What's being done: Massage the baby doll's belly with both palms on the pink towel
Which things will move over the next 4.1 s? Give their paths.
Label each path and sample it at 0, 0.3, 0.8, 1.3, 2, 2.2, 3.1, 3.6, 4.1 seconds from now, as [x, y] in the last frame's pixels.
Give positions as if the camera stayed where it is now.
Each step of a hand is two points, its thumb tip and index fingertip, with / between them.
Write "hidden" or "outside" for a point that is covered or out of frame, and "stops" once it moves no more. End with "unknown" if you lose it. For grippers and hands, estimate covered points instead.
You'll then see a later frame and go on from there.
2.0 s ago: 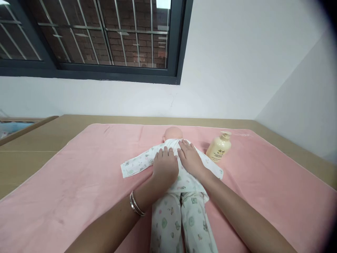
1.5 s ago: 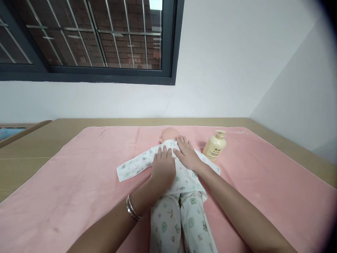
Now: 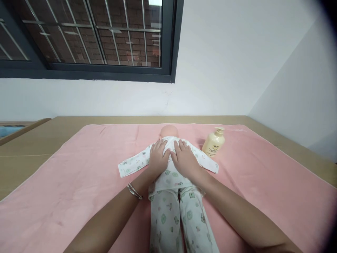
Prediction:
left hand: [167, 148]/[167, 140] [169, 151]/[168, 142] [168, 146]/[164, 140] [168, 146]/[166, 140] [167, 148]/[167, 141] [166, 148]/[166, 142] [165, 147]/[162, 138] [190, 166]/[187, 154] [204, 116]/[209, 117]
right hand: [171, 152]/[175, 142] [173, 150]/[174, 142] [172, 154]/[172, 146] [172, 157]/[172, 145] [173, 149]/[173, 141] [174, 150]/[170, 141] [172, 150]/[172, 138] [220, 126]/[218, 114] [222, 129]/[220, 120]

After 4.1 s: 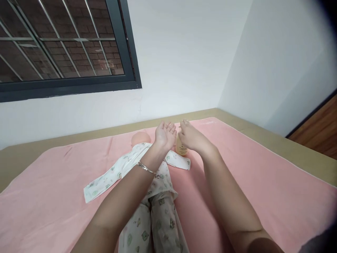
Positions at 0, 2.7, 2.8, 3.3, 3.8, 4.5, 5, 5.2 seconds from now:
left hand: [164, 121]/[171, 120] [58, 185]/[108, 158] [65, 169]/[103, 148] [114, 180]/[143, 167] [135, 184]/[142, 187] [127, 158]/[134, 152] [122, 157]/[132, 153] [121, 156]/[131, 153]
right hand: [181, 131]/[180, 122] outside/[75, 227] outside/[72, 228] outside [123, 198]/[105, 173] [137, 163]/[136, 153] [139, 161]/[138, 152] [137, 167]/[136, 157]

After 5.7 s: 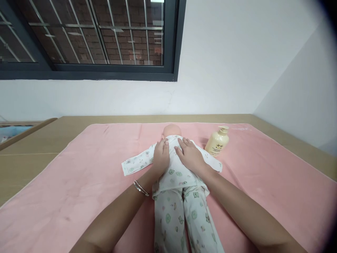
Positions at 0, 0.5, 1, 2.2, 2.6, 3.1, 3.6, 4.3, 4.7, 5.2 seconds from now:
left hand: [166, 142]/[170, 139] [171, 145]/[170, 139] [175, 150]/[173, 144] [172, 147]/[172, 140] [173, 147]/[171, 139] [174, 151]/[174, 144] [171, 142]/[174, 143] [171, 145]/[173, 140] stops
right hand: [176, 147]/[177, 139] [177, 149]/[178, 141] [181, 144]/[179, 138] [178, 147]/[179, 139] [178, 147]/[179, 139] [178, 148]/[178, 140] [176, 156]/[175, 147] [177, 155]/[174, 148] [177, 149]/[176, 141] [177, 150]/[175, 141]

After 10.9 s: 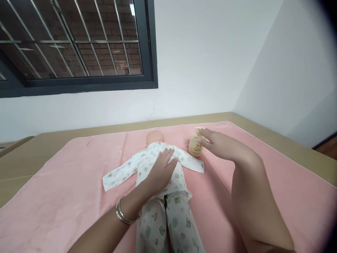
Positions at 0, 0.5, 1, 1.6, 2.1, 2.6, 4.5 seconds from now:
left hand: [175, 157]/[175, 149] [186, 119]/[192, 120] [176, 133]/[185, 136] [148, 139]/[160, 137] [136, 136]/[146, 133] [126, 134]/[135, 131] [141, 168]/[163, 154]
right hand: [201, 140]/[196, 132] [199, 132]/[194, 127] [193, 130]/[195, 131] [187, 135]/[193, 129] [188, 137]/[193, 128] [187, 137]/[195, 127] [142, 222]/[132, 180]

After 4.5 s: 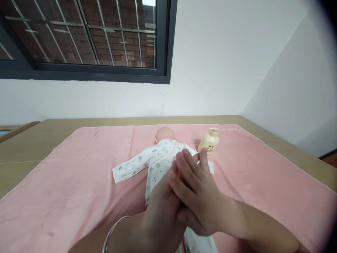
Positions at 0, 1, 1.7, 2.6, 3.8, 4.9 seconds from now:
left hand: [175, 162]/[194, 151] [162, 146]/[165, 142] [162, 149]/[164, 143] [163, 149]/[165, 143] [164, 150]/[166, 144] [166, 153]/[167, 147]
right hand: [175, 217]/[174, 174] [167, 160]/[163, 148] [165, 160]/[158, 151] [167, 156]/[162, 147] [167, 156]/[162, 147] [172, 148]/[170, 141]

